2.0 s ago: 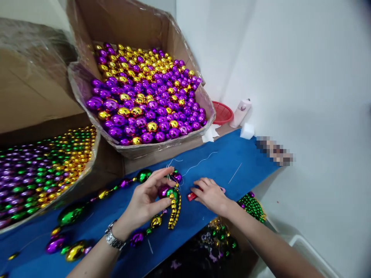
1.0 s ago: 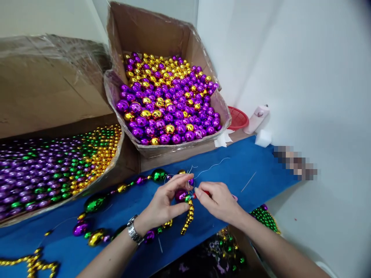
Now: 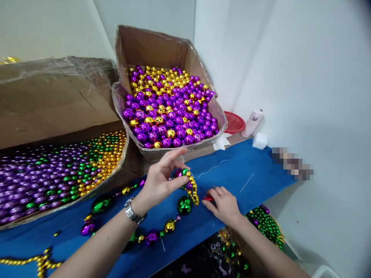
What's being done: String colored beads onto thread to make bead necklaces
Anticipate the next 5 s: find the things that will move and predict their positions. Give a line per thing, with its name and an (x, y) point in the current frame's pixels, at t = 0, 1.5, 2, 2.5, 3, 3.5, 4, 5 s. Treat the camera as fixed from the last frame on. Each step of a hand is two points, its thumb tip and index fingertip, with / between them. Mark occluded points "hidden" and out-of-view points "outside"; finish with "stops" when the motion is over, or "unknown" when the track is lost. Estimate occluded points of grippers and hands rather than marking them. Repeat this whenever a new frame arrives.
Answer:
necklace of large purple, green and gold beads: (145, 212) outside hidden hidden hidden hidden hidden hidden
long white thread: (209, 172) (209, 172) (209, 172) (209, 172) (209, 172) (202, 180) (189, 197) (182, 212)
long strand of small gold beads: (38, 261) (38, 261) (38, 261) (38, 261) (38, 261) (38, 261) (38, 261) outside
right hand: (204, 200)/(207, 196) outside unknown

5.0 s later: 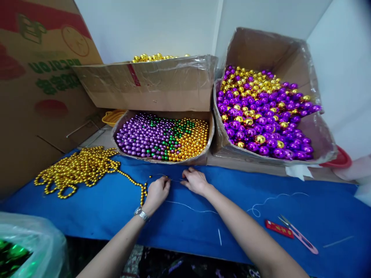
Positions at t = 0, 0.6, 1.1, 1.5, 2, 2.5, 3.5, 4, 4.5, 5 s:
long white thread: (232, 212) (235, 214) (226, 209) (253, 211) (229, 217) (256, 210) (228, 212) (224, 217) (256, 210) (258, 211)
long strand of small gold beads: (84, 168) hidden hidden hidden hidden hidden hidden hidden (141, 188) (122, 181)
left hand: (170, 180)/(170, 185) (189, 179)/(194, 185) (210, 186)/(208, 188) (222, 195)/(221, 196) (221, 200)/(218, 205) (219, 196)/(219, 201) (211, 193)/(215, 190) (210, 211)/(213, 205) (147, 216)/(147, 212) (139, 223)/(138, 220)
right hand: (183, 182)/(184, 176) (191, 186)/(188, 187) (224, 205)/(214, 194) (225, 203)/(215, 189) (228, 196)/(224, 193) (222, 200)/(216, 195) (268, 178)/(263, 181) (233, 204)/(227, 199) (240, 227)/(240, 231) (228, 233)/(229, 238)

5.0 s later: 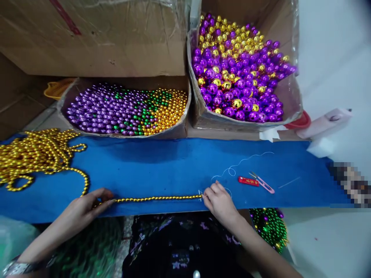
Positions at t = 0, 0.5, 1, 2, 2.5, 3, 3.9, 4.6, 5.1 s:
pink thread snips: (262, 183) (262, 183) (262, 183) (262, 183) (262, 183) (262, 178) (195, 164) (203, 154) (199, 163)
long white thread: (230, 171) (226, 174) (226, 174) (230, 169) (189, 145) (185, 150) (176, 161) (179, 160) (180, 160)
long strand of small gold beads: (38, 154) (8, 161) (6, 162) (14, 151) hidden hidden (2, 153) stops
short strand of small gold beads: hidden hidden hidden (196, 150) (223, 149) (242, 147) stops
left hand: (113, 202)/(114, 199) (108, 203)/(108, 204) (103, 205)/(107, 206) (157, 155)/(156, 160) unknown
right hand: (205, 193)/(205, 197) (203, 198)/(205, 201) (201, 198)/(204, 202) (162, 167)/(161, 154) (241, 149)/(242, 144) (260, 179)/(259, 176) (192, 166)/(195, 164) (200, 159)/(201, 153) (197, 164)/(197, 163)

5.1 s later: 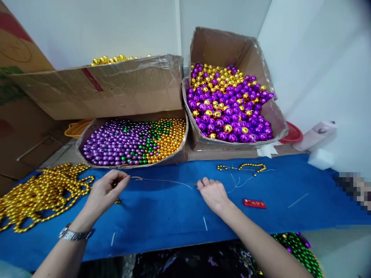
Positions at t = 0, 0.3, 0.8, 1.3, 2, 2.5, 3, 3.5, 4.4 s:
pink thread snips: (203, 186) (221, 183) (231, 217) outside (320, 269) (316, 246) (266, 197) (269, 208) (269, 208)
long white thread: (184, 185) (209, 192) (241, 197) (332, 249) (289, 210) (340, 219) (283, 197) (238, 180) (237, 188)
long strand of small gold beads: (45, 193) (56, 190) (117, 182) stops
short strand of small gold beads: (243, 165) (243, 165) (243, 165) (248, 162) (265, 165) (265, 165) (251, 167) (236, 168) (239, 168)
long thin needle: (299, 200) (299, 200) (299, 200) (299, 200) (299, 200) (299, 200) (299, 200) (279, 199) (232, 196)
left hand: (130, 178)/(127, 180) (141, 178)/(140, 178) (216, 190)/(221, 188) (291, 226)/(288, 229) (316, 245)/(313, 250) (317, 214)/(313, 219) unknown
right hand: (201, 188)/(201, 186) (215, 186)/(216, 181) (222, 217)/(226, 219) outside (330, 275)/(319, 265) (325, 250)/(318, 239) (277, 197)/(277, 191) (296, 198)/(289, 196) (246, 202)/(237, 198)

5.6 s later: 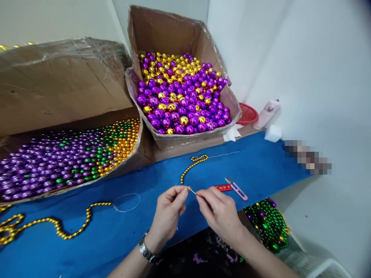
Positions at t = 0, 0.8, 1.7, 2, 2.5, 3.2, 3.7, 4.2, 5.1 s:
long white thread: (189, 188) (192, 178) (173, 197) (141, 236) (151, 207) (139, 225) (143, 204) (149, 204) (156, 195)
long thin needle: (196, 193) (238, 169) (191, 97) (128, 191) (114, 224) (125, 203) (129, 172) (135, 171) (161, 156)
small green bead: hidden hidden hidden hidden hidden hidden (101, 159) (108, 159) (170, 166)
left hand: (189, 191)/(191, 191) (179, 173)/(181, 176) (168, 200)/(167, 202) (86, 178)/(95, 181) (82, 174)/(85, 176) (94, 167)/(95, 171) (96, 157)/(106, 154) (106, 160)/(114, 154) (169, 109)/(171, 103)
right hand: (201, 199)/(194, 196) (207, 175)/(202, 176) (184, 130)/(186, 141) (139, 213)/(139, 223) (135, 229)/(135, 238) (141, 209)/(138, 216) (150, 184)/(142, 181) (157, 182)/(150, 180) (173, 172)/(168, 171)

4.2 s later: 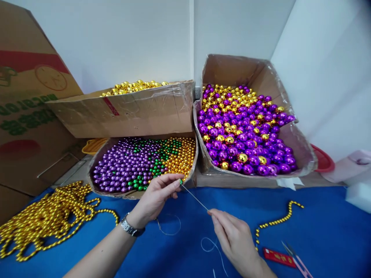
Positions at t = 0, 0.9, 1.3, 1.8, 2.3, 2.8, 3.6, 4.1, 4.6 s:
long white thread: (209, 245) (219, 239) (226, 235) (216, 242) (214, 242) stops
long thin needle: (196, 198) (223, 191) (237, 183) (208, 194) (208, 200) (205, 205) (204, 193) (199, 194) (197, 193)
small green bead: (181, 181) (233, 208) (242, 201) (219, 208) (216, 210) (213, 213) (218, 213) (214, 214) (212, 212)
large gold bead: hidden hidden (228, 141) (194, 172) (198, 185) (192, 191) (210, 201) (206, 203) (203, 201)
left hand: (181, 183)/(184, 177) (234, 141)/(237, 136) (231, 144)/(231, 136) (196, 171)/(192, 164) (200, 186)/(196, 177) (196, 195)/(190, 184) (155, 170)/(158, 171) (159, 179)/(160, 178) (175, 174)/(179, 171)
right hand: (217, 221)/(208, 214) (238, 217)/(229, 212) (248, 214)/(238, 204) (228, 222)/(221, 212) (224, 221)/(217, 215) (220, 225)/(214, 217) (223, 224)/(218, 217) (222, 224)/(215, 219) (219, 221)/(212, 217)

